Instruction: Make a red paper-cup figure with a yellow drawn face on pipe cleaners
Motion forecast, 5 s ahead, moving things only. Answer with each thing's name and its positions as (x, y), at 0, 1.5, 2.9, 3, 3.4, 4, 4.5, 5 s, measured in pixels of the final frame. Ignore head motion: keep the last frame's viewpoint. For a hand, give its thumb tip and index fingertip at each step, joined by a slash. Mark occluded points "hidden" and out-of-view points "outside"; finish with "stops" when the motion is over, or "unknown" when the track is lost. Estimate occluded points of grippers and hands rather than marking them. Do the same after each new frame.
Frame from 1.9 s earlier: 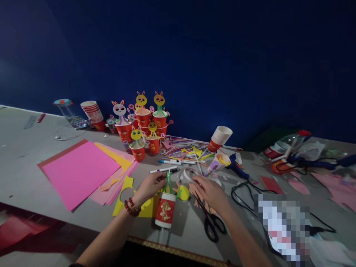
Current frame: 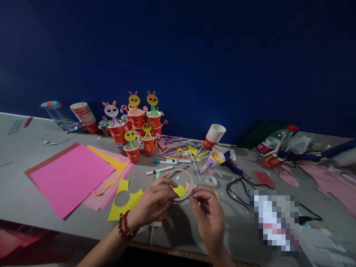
roll of white tape: (180, 185) (178, 186) (179, 186) (176, 183) (137, 168) (135, 171) stops
left hand: (176, 202)/(180, 199) (178, 196)/(182, 199) (176, 192)/(181, 198) (164, 181)/(169, 188) (139, 175)/(142, 175) (136, 178)/(139, 179) stops
right hand: (193, 196)/(192, 197) (190, 196)/(189, 199) (189, 202)/(188, 203) (201, 201)/(201, 203) (189, 190)/(190, 196) (182, 188)/(183, 191) (182, 189)/(182, 191) (183, 186)/(180, 186)

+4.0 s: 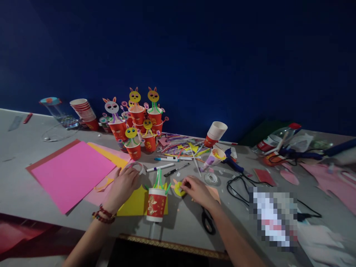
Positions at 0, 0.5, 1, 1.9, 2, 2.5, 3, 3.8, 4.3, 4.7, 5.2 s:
yellow paper face with pink ears: (180, 189) (180, 189) (179, 188) (191, 184) (190, 188) (183, 192) (181, 188) (177, 186) (177, 188) stops
left hand: (137, 175)/(140, 176) (138, 176)/(141, 176) (138, 176)/(141, 175) (147, 181)/(150, 174) (161, 191)/(163, 183) (177, 190)/(175, 197) (174, 190)/(174, 196) (172, 197)/(177, 199) (172, 198)/(177, 200) (173, 197)/(179, 201) (174, 198)/(179, 202)
right hand: (182, 185)/(184, 188) (182, 186)/(183, 188) (184, 183)/(181, 183) (189, 185)/(194, 186) (188, 187)/(194, 190) (187, 191)/(186, 197) (188, 192)/(189, 187) (183, 194)/(177, 195) (183, 196)/(178, 195) stops

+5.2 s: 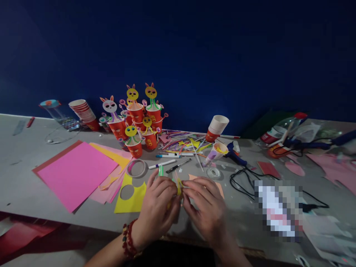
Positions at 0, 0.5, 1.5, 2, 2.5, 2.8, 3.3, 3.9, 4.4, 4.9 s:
red paper cup with green stems: (157, 199) (157, 199) (157, 199) (157, 199) (157, 199) (157, 199) (157, 199) (157, 199) (158, 203) (166, 213)
yellow paper face with pink ears: (179, 185) (178, 186) (178, 186) (179, 185) (178, 187) (185, 200) (179, 197) (184, 185) (188, 180) (188, 171)
left hand: (175, 194)/(181, 198) (175, 193)/(181, 196) (175, 195)/(179, 199) (175, 195)/(180, 199) (167, 186)/(168, 194) (176, 191)/(177, 200) (170, 190)/(173, 195) (159, 181)/(160, 180) (164, 172)/(161, 168) (172, 179)/(170, 177)
right hand: (187, 191)/(181, 192) (185, 193)/(179, 191) (185, 193)/(180, 191) (186, 192)/(180, 192) (205, 182)/(201, 184) (192, 191)/(189, 188) (189, 192)/(191, 196) (191, 188)/(194, 193) (193, 182)/(195, 188) (194, 173)/(195, 177)

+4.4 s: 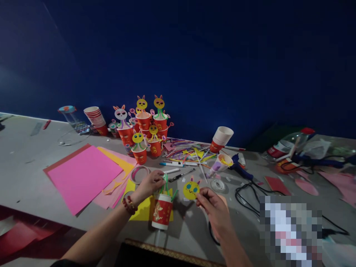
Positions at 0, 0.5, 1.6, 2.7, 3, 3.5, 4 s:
red paper cup with green stems: (162, 211) (171, 218) (180, 221) (182, 223) stops
yellow paper face with pink ears: (191, 191) (192, 181) (195, 176) (187, 179) stops
left hand: (168, 180)/(165, 176) (176, 188)/(174, 185) (186, 186)/(186, 189) (186, 192)/(191, 186) (188, 189)/(191, 187) (189, 186)/(189, 188) (189, 185)/(191, 187)
right hand: (197, 193)/(199, 199) (198, 184)/(199, 187) (200, 178)/(202, 181) (192, 180)/(196, 185) (193, 179)/(195, 184) (192, 179)/(195, 184) (189, 181)/(190, 182)

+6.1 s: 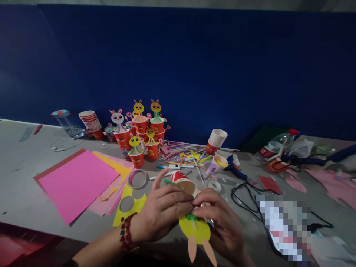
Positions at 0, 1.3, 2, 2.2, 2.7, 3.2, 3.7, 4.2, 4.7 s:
red paper cup with green stems: (183, 185) (183, 224) (183, 232) (183, 232) (183, 227) (180, 225) (182, 226) (184, 191) (185, 194)
yellow paper face with pink ears: (195, 229) (189, 185) (186, 183) (186, 183) (187, 183) (186, 183) (190, 188) (203, 225) (206, 238)
left hand: (182, 209)/(197, 209) (186, 189)/(185, 192) (184, 186)/(183, 191) (184, 186)/(184, 190) (186, 190)/(185, 187) (184, 192)/(183, 188) (182, 198)/(186, 184) (183, 211)/(198, 203) (183, 222)/(200, 218)
right hand: (196, 217)/(193, 216) (188, 188)/(190, 189) (187, 188)/(187, 188) (187, 188)/(186, 187) (187, 188)/(187, 185) (187, 190)/(188, 184) (187, 196)/(187, 186) (199, 222)/(195, 216) (201, 230)/(195, 228)

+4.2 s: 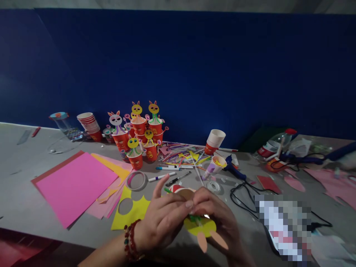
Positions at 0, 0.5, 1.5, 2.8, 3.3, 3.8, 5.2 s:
yellow paper face with pink ears: (200, 226) (203, 240) (198, 251) (198, 243) (196, 245) (197, 243) (199, 245)
left hand: (180, 212)/(194, 204) (180, 224)/(197, 219) (179, 231)/(191, 232) (180, 228)/(192, 226) (181, 228)/(191, 224) (181, 229)/(191, 227) (182, 230)/(193, 226)
right hand: (196, 224)/(192, 217) (197, 231)/(192, 229) (203, 245)/(196, 240) (199, 238)/(198, 238) (197, 236)/(196, 241) (196, 238)/(193, 231) (196, 237)/(196, 241)

